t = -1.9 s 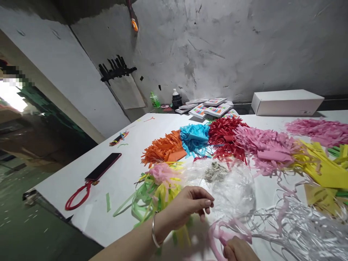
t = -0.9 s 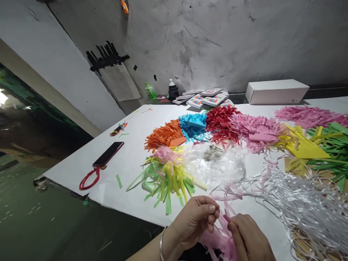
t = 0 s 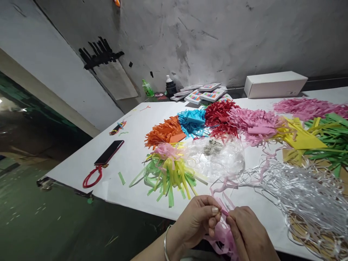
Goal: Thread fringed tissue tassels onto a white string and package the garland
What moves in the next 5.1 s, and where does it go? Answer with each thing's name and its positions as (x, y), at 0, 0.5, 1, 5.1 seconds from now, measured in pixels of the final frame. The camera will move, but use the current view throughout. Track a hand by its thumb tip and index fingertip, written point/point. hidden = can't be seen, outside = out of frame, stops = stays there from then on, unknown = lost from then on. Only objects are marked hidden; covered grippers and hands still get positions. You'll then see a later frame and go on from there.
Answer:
left hand: (221, 210)/(220, 210) (225, 215)/(222, 216) (227, 216)/(229, 219) (223, 109)/(222, 106)
right hand: (231, 221)/(228, 231) (240, 224)/(234, 233) (234, 222)/(233, 235) unknown

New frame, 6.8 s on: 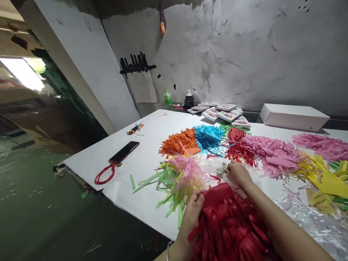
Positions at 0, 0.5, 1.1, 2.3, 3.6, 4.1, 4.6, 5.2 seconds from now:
stack of red fringed tissue sheets: (228, 223) (231, 228) (233, 237) (232, 243) (232, 130) (236, 140) stops
red fringed tissue sheet: hidden hidden hidden hidden hidden (293, 203) (296, 245) outside
left hand: (202, 193)/(207, 193) (216, 209)/(219, 204) (225, 217)/(222, 209) (222, 224)/(236, 221) (228, 115)/(226, 112) (285, 213)/(297, 208) (302, 243)/(278, 225) outside
right hand: (223, 169)/(225, 165) (235, 232)/(229, 225) (248, 238)/(236, 230) (253, 228)/(242, 215) unknown

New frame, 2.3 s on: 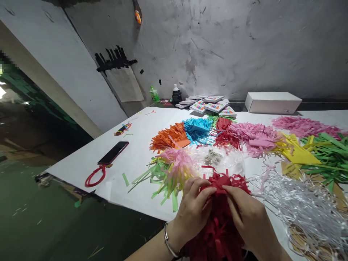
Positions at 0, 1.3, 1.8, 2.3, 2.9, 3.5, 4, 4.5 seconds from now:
stack of red fringed tissue sheets: (219, 214) (217, 120) (222, 128) stops
red fringed tissue sheet: hidden hidden (264, 173) (262, 201) (280, 211) (233, 208) (238, 209) (238, 205)
left hand: (207, 198)/(217, 193) (211, 105)/(209, 103) (258, 181)/(266, 175) (263, 198)/(252, 191) (285, 248)/(279, 240) (219, 217)/(228, 202) (228, 221)/(239, 221) (230, 222)/(240, 222)

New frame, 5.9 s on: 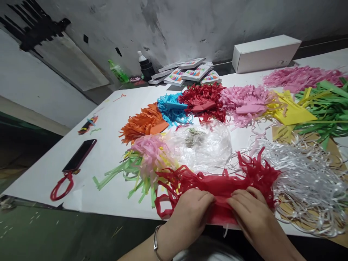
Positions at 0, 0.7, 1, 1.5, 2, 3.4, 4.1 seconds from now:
red fringed tissue sheet: (219, 196) (218, 191) (217, 189) (217, 200) (216, 198) (218, 203) (214, 198)
left hand: (205, 206)/(216, 206) (209, 181)/(208, 184) (206, 180)/(210, 175) (208, 201)/(213, 203) (204, 187)/(203, 191) (207, 193)/(205, 196) (211, 194)/(211, 199)
right hand: (237, 205)/(226, 204) (233, 197)/(222, 187) (229, 198)/(219, 193) (232, 207)/(220, 202) (229, 191)/(224, 189) (234, 196)/(231, 199) (221, 199)/(213, 201)

